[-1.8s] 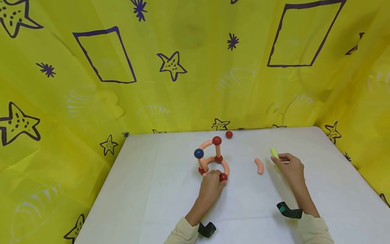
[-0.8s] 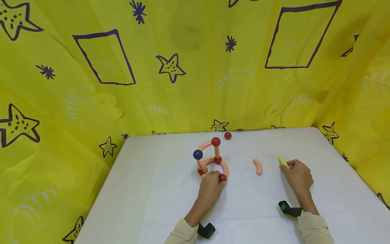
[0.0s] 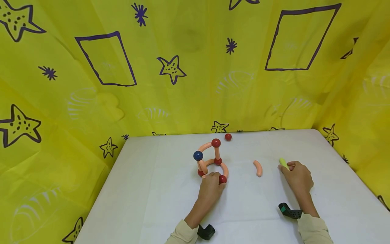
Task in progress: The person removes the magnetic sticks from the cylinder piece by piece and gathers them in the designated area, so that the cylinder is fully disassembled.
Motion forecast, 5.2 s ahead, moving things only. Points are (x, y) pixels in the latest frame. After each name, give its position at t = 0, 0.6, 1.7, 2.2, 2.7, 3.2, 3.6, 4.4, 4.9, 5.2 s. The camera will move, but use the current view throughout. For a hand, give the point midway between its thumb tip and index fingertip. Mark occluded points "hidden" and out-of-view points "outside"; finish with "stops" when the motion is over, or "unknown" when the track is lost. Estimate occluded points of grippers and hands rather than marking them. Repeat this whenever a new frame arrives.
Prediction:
peach curved stick: (203, 167) (203, 167) (203, 167) (204, 167) (207, 168) (212, 170) (216, 173) (223, 171) stops
peach curved stick: (205, 146) (205, 146) (205, 146) (205, 146) (204, 147) (203, 150) (202, 153) (201, 156) hidden hidden
red magnetic ball: (216, 143) (216, 143) (216, 143) (216, 142) (213, 143) (209, 144) (207, 146) (202, 148) stops
blue magnetic ball: (198, 155) (198, 155) (198, 155) (198, 156) (200, 159) (203, 163) (207, 167) (214, 168) stops
left hand: (226, 182) (226, 182) (202, 152) (203, 154) (206, 158) (209, 166) (210, 170) (219, 170) stops
right hand: (288, 166) (279, 156) (224, 174) (223, 176) (223, 171) (226, 169) (226, 168) (223, 166) (223, 163) (227, 161)

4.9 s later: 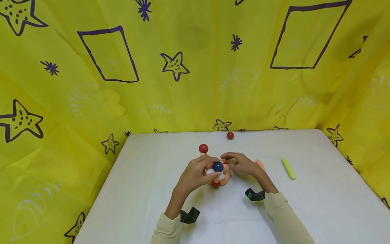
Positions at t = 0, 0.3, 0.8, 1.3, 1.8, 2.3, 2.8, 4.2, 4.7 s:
peach curved stick: (226, 170) (226, 170) (226, 169) (232, 172) (232, 173) (232, 173) (236, 169) (267, 166) (267, 166)
right hand: (225, 162) (230, 160) (227, 170) (227, 170) (226, 170) (227, 169) (232, 165) (267, 161) (268, 161)

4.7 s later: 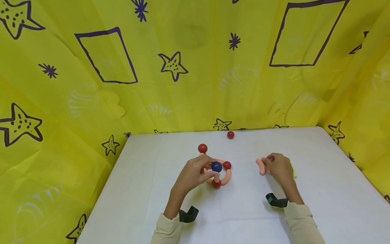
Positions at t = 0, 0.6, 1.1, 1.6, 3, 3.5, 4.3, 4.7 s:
peach curved stick: hidden hidden hidden (204, 165) (212, 166) (212, 166) (212, 167) (211, 170)
blue magnetic ball: (216, 167) (216, 166) (217, 167) (217, 167) (226, 164) stops
right hand: (268, 160) (271, 162) (255, 159) (222, 175) (227, 168) stops

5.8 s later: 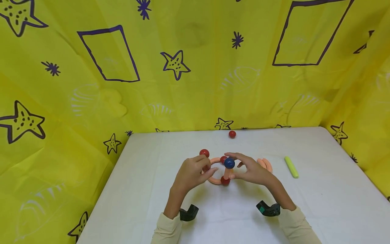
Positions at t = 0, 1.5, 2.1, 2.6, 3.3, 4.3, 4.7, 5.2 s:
peach curved stick: hidden (203, 163) (197, 159) (197, 160) (196, 161) (176, 167) stops
left hand: (214, 172) (206, 168) (203, 157) (203, 157) (202, 159) (179, 163) (178, 165) (181, 159)
right hand: (231, 165) (209, 154) (209, 151) stops

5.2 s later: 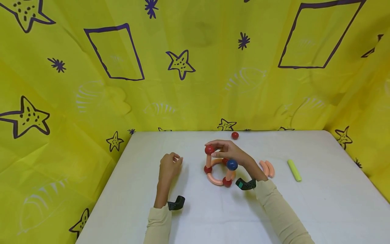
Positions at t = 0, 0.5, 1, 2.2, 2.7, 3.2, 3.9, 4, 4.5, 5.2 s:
red magnetic ball: (209, 149) (208, 151) (208, 151) (210, 152) (210, 149) (221, 139) (223, 139) (222, 139) stops
left hand: (184, 159) (211, 160) (213, 162) stops
right hand: (213, 150) (214, 151) (213, 151) (213, 153) (214, 150) (224, 139) (225, 139) (224, 139) (222, 136) (222, 136)

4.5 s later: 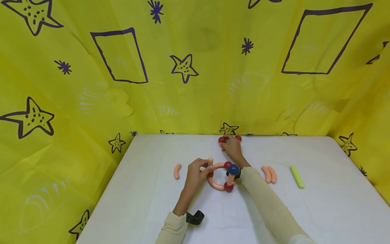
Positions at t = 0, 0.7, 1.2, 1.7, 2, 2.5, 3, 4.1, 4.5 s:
left hand: (216, 165) (216, 166) (216, 166) (216, 165) (215, 163) (214, 164) (230, 178) (235, 181) (235, 181)
right hand: (224, 140) (225, 139) (229, 135) (233, 138) (238, 147) (238, 164) (235, 171) stops

